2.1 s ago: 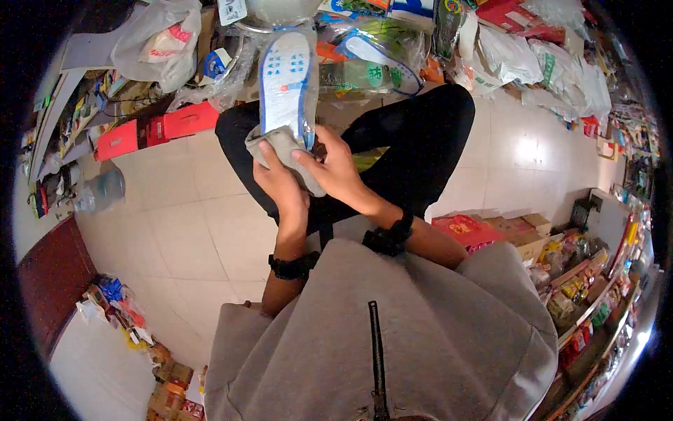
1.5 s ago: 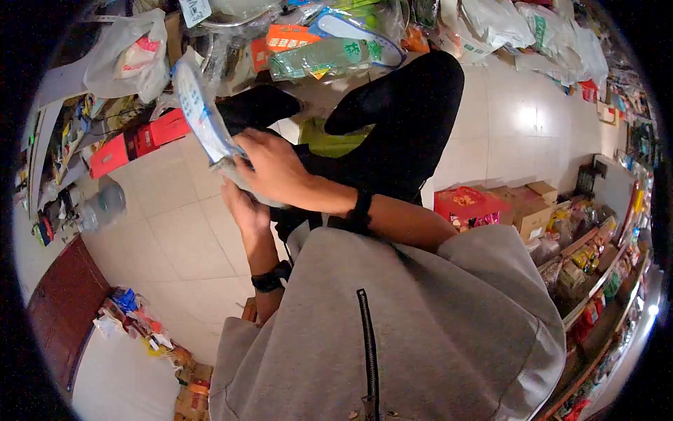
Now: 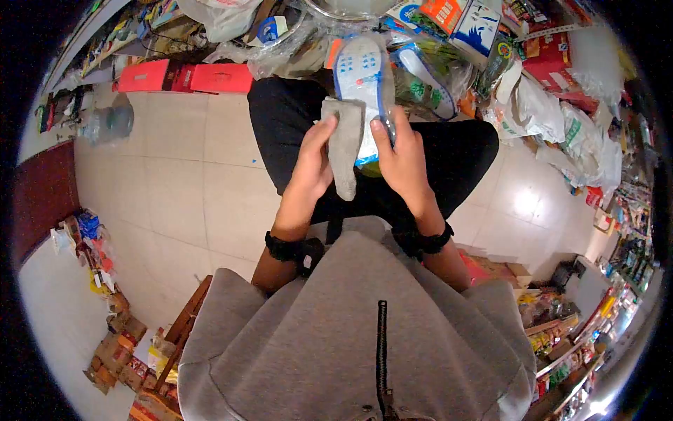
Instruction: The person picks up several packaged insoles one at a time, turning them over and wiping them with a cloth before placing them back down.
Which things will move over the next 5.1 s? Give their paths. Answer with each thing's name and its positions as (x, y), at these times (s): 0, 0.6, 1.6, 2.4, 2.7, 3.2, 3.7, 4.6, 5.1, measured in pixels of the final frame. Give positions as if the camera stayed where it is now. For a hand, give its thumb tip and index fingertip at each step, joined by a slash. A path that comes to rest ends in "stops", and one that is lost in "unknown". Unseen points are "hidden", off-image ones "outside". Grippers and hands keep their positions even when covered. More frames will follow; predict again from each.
gray cloth: (344, 142) (348, 137) (339, 126) (299, 85) (288, 81) (271, 71) (249, 76) (331, 96) (321, 100)
white and blue packaged insoles: (364, 97) (360, 89) (335, 81) (347, 118) (345, 122) (349, 122) (399, 124) (387, 148) (407, 138)
left hand: (330, 113)/(346, 113) (361, 121)/(358, 113) (346, 103)/(347, 95) (298, 56)/(306, 54) (285, 50)/(292, 49) (273, 44)/(275, 44) (225, 59)/(233, 52) (294, 57)/(336, 46) (282, 68)/(322, 54)
right hand: (373, 123)/(379, 113) (370, 131)/(380, 111) (363, 140)/(363, 141) (373, 176)/(372, 179) (377, 185)/(376, 189) (387, 190)/(386, 197) (438, 166)/(440, 159) (388, 85)/(396, 67) (388, 81)/(391, 68)

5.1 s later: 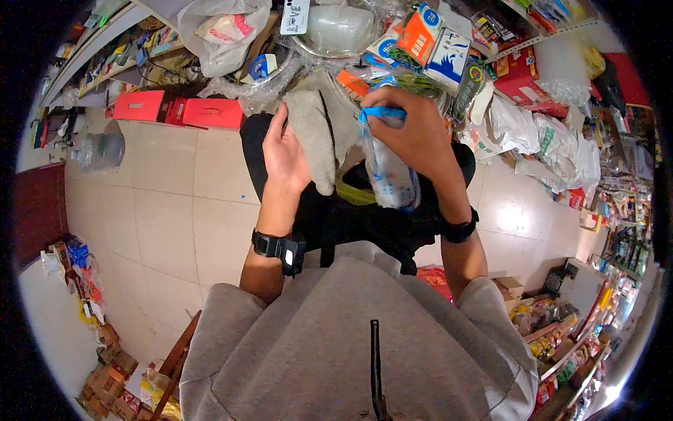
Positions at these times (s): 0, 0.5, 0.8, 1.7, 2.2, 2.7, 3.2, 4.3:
gray cloth: (313, 135) (319, 133) (313, 144) (346, 139) (348, 185) (353, 169) (342, 177) (339, 162)
white and blue packaged insoles: (389, 163) (379, 160) (376, 167) (364, 177) (386, 149) (391, 114) (391, 106) (406, 106)
left hand: (279, 105)/(314, 93) (277, 104)/(310, 90) (280, 111)/(308, 93) (355, 124)/(350, 119) (365, 182)/(362, 167) (372, 165)/(363, 148) (362, 180)/(355, 157) (350, 150)/(344, 140)
right hand: (371, 115)/(373, 104) (361, 113)/(371, 102) (362, 115)/(371, 104) (357, 101)/(368, 97) (399, 62)/(405, 64) (396, 92)/(386, 108) (404, 74)/(395, 90) (429, 75)/(413, 87)

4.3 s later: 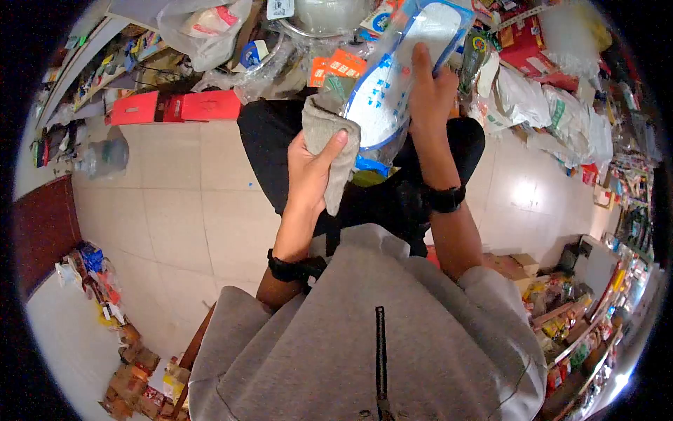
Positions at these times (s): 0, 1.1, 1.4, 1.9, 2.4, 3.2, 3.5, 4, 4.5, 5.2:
gray cloth: (333, 145) (371, 141) (376, 141) (334, 121) (326, 135) (311, 136) (301, 142) (288, 152) (319, 131) (347, 137)
white and blue packaged insoles: (402, 79) (512, 165) (510, 165) (483, 133) (473, 25) (453, 28) stops
green packaged insoles: hidden (376, 94) (376, 94) (376, 94) (376, 94) (376, 94) (376, 94) (366, 84) (408, 131) (377, 94)
left hand: (344, 132)/(338, 121) (380, 147)/(379, 145) (372, 143)/(376, 137) (332, 101)/(338, 98) (308, 120)/(319, 112) (292, 131)/(309, 112) unknown
right hand: (423, 43)/(409, 58) (537, 157)/(526, 151) (536, 155)/(525, 149) (501, 128)/(500, 122) (466, 37)/(468, 22) (480, 43)/(477, 32) (414, 86)/(417, 76) (397, 88)/(405, 74) (439, 95)/(431, 78) (402, 98)/(405, 92)

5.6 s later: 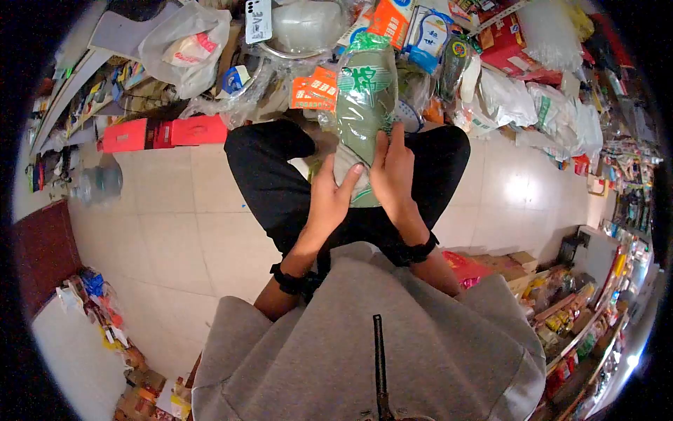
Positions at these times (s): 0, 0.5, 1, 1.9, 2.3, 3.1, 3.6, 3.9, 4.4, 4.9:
gray cloth: (345, 172) (323, 143) (286, 126) (300, 180) (304, 188) (285, 131) (325, 172) (320, 197) (314, 207) (316, 189)
green packaged insoles: (365, 116) (345, 148) (330, 178) (359, 135) (369, 135) (336, 174) (352, 145) (365, 130) (403, 118) (384, 134)
left hand: (359, 164)/(352, 157) (329, 127)/(332, 123) (290, 104)/(293, 103) (272, 162)/(295, 146) (265, 163)/(288, 139) (290, 120)/(290, 116) (338, 174)/(330, 159) (335, 193)/(328, 178) (320, 203)/(318, 194) (290, 167)/(313, 150)
right hand: (377, 133)/(384, 126) (359, 154)/(368, 138) (344, 187)/(354, 176) (369, 141)/(373, 125) (360, 144)/(374, 128) (321, 144)/(329, 131) (370, 91)/(366, 94) (397, 73)/(392, 78) (454, 73)/(442, 67) (444, 88)/(433, 80)

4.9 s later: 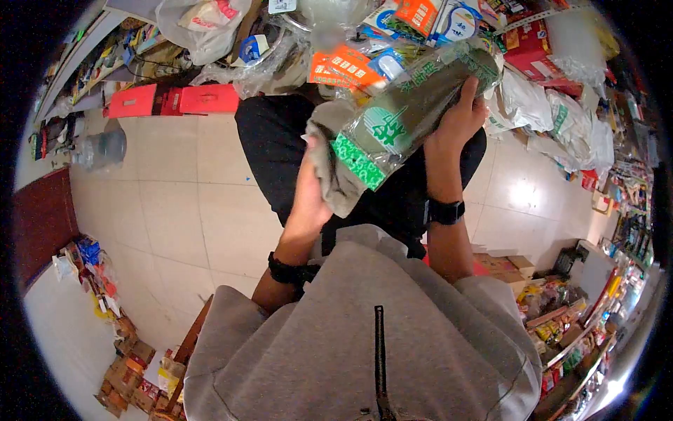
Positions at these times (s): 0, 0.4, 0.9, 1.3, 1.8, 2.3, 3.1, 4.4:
gray cloth: (332, 163) (308, 141) (295, 123) (276, 143) (294, 168) (306, 167) (335, 153) (344, 141)
green packaged insoles: (412, 114) (397, 137) (379, 165) (444, 71) (510, 57) (491, 61) (479, 62) (479, 62)
white and blue packaged insoles: (390, 66) (390, 66) (390, 66) (390, 66) (390, 66) (390, 66) (455, 73) (383, 93)
left hand: (308, 136)/(333, 123) (321, 142)/(318, 132) (304, 126)/(300, 118) (254, 128)/(267, 116) (260, 167)/(280, 144) (276, 162)/(295, 140) (322, 148)/(327, 121) (352, 133)/(351, 125)
right hand: (474, 77)/(463, 68) (486, 121)/(475, 107) (441, 179)/(437, 160) (472, 119)/(470, 103) (502, 68)/(502, 68) (483, 80)/(489, 76) (414, 90)/(423, 84) (407, 111)/(401, 102)

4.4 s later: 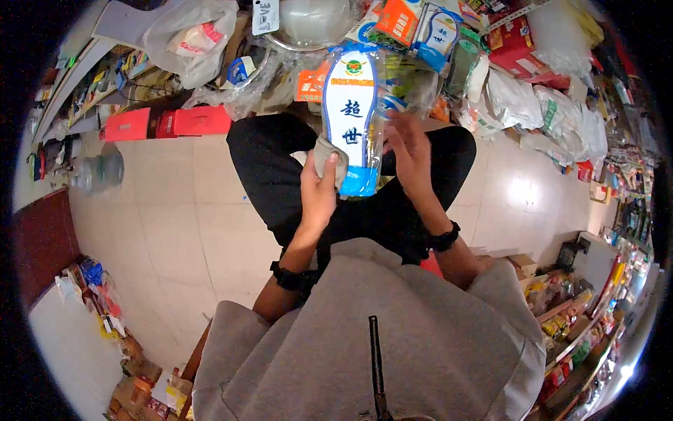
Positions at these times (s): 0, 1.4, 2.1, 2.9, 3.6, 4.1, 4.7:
gray cloth: (329, 160) (298, 133) (281, 120) (251, 142) (307, 133) (331, 162) (331, 180)
white and blue packaged insoles: (353, 118) (336, 178) (333, 186) (329, 141) (345, 178) (361, 167) (364, 130)
left hand: (336, 152)/(335, 144) (305, 113)/(311, 111) (288, 102)/(289, 98) (242, 126)/(246, 119) (282, 114)/(304, 101) (346, 166)/(345, 154) (349, 177)/(345, 162)
right hand: (388, 126)/(382, 118) (346, 199)/(352, 197) (349, 207)/(350, 202) (392, 155)/(390, 152) (365, 137)/(376, 114) (378, 95)/(389, 82) (371, 107)/(368, 109)

